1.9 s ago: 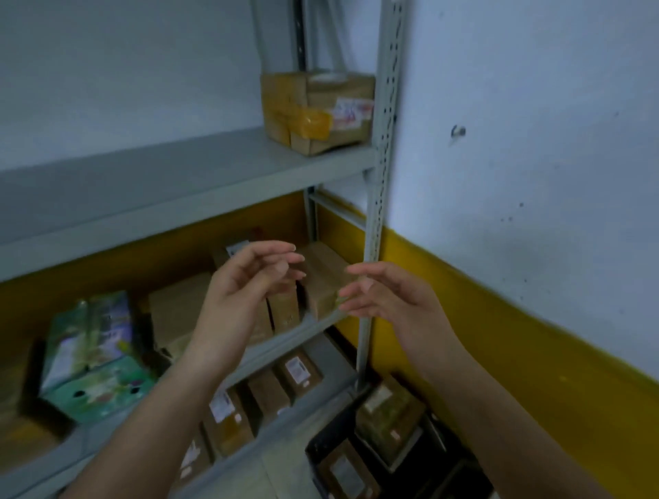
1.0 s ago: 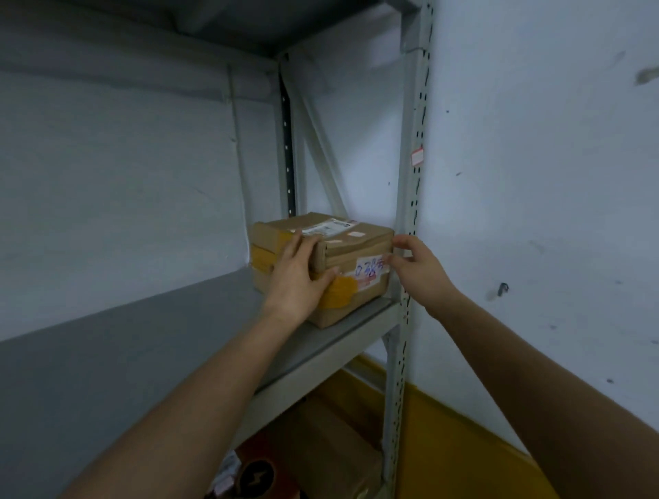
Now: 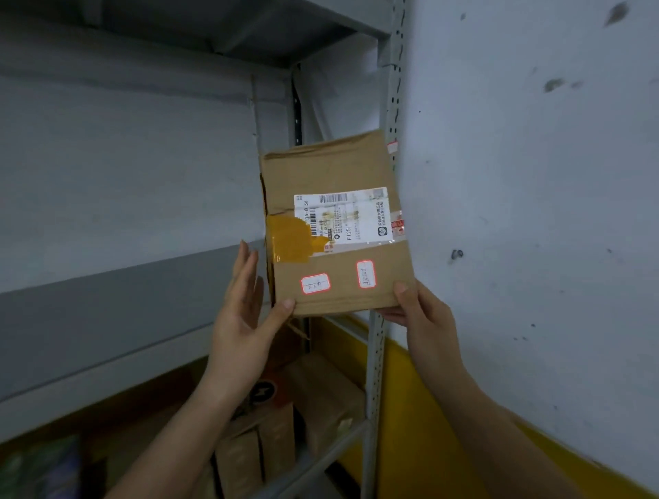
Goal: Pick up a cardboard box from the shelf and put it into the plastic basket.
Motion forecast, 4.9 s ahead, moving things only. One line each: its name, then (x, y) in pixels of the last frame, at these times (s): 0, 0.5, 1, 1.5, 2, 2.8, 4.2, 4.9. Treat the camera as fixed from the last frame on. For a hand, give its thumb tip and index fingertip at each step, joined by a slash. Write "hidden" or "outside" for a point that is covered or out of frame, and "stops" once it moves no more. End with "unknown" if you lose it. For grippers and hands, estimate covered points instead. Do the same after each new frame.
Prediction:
brown cardboard box with yellow tape patch: (336, 224) (462, 349) outside outside outside outside outside outside
left hand: (290, 302)/(254, 250) (389, 481)/(374, 404) outside outside outside outside outside outside
right hand: (401, 285)/(386, 274) (577, 489)/(537, 441) outside outside outside outside outside outside

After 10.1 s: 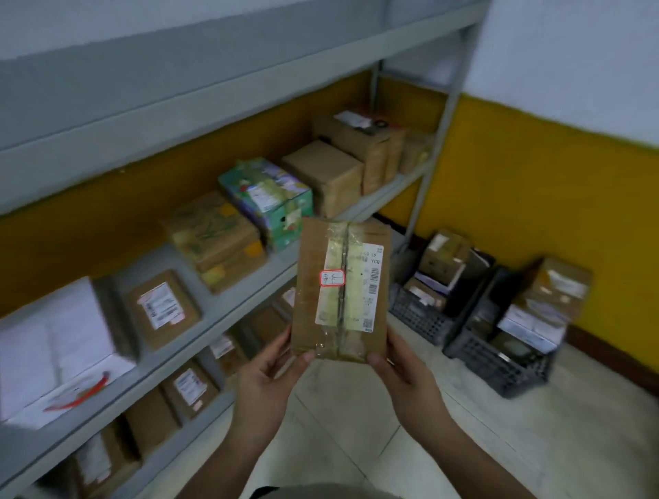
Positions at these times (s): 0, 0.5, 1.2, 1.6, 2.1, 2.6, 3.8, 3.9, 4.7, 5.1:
brown cardboard box with clear tape and yellowish label: (342, 288) (412, 239) (471, 235) (482, 256) (490, 250) (487, 250) (479, 254) (479, 254) (479, 254) hidden
left hand: (312, 357)/(300, 323) (378, 261)/(383, 245) (447, 232)/(446, 233) (467, 253)/(473, 253) (480, 249)/(484, 248) (474, 246)/(479, 247) (456, 238)/(460, 238) (457, 224)/(463, 223) (394, 166)/(400, 159) (267, 297)/(261, 283)
right hand: (373, 356)/(376, 317) (425, 279)/(435, 258) (485, 251)/(486, 242) (497, 268)/(494, 263) (509, 264)/(506, 259) (500, 260)/(500, 258) (492, 252)/(489, 251) (496, 235)/(491, 233) (434, 151)/(425, 149) (311, 237)/(301, 239)

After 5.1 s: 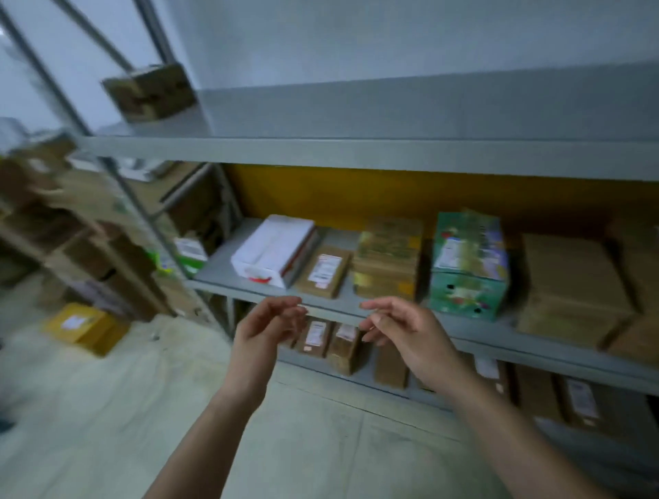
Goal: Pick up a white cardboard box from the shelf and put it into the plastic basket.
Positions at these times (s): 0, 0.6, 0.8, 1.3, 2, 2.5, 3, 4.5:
white carton with red handle: (275, 249) (275, 249) (275, 249) (275, 252) (221, 248) (207, 242) (236, 244) (196, 261)
left hand: (291, 320)/(300, 308) (205, 283)/(209, 274) (220, 267)/(221, 262) (243, 252)/(240, 261) (166, 272)/(171, 266) (145, 271)/(156, 270) (157, 281)/(178, 285) (114, 274)/(155, 270)
right hand: (375, 316)/(362, 309) (281, 281)/(277, 281) (278, 265)/(281, 269) (276, 265)/(280, 274) (209, 287)/(212, 273) (195, 273)/(201, 265) (214, 266)/(207, 271) (179, 282)/(199, 261)

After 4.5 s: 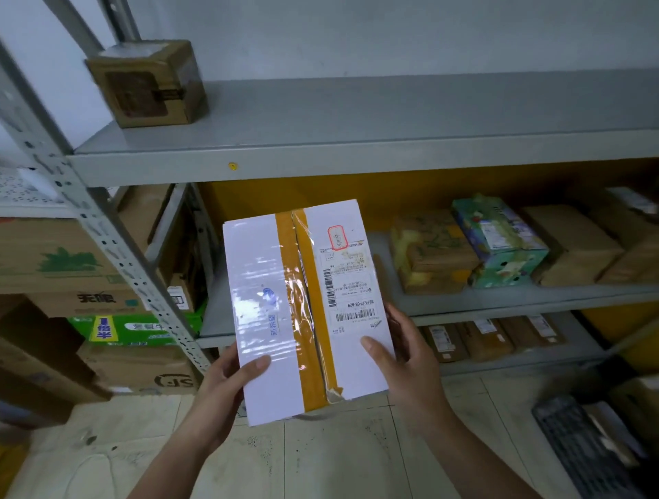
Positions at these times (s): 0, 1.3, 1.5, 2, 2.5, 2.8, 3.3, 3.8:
white carton with red handle: (307, 309) outside outside outside outside outside outside outside
left hand: (271, 365)/(266, 338) outside outside outside outside outside outside outside
right hand: (363, 341)/(380, 306) outside outside outside outside outside outside outside

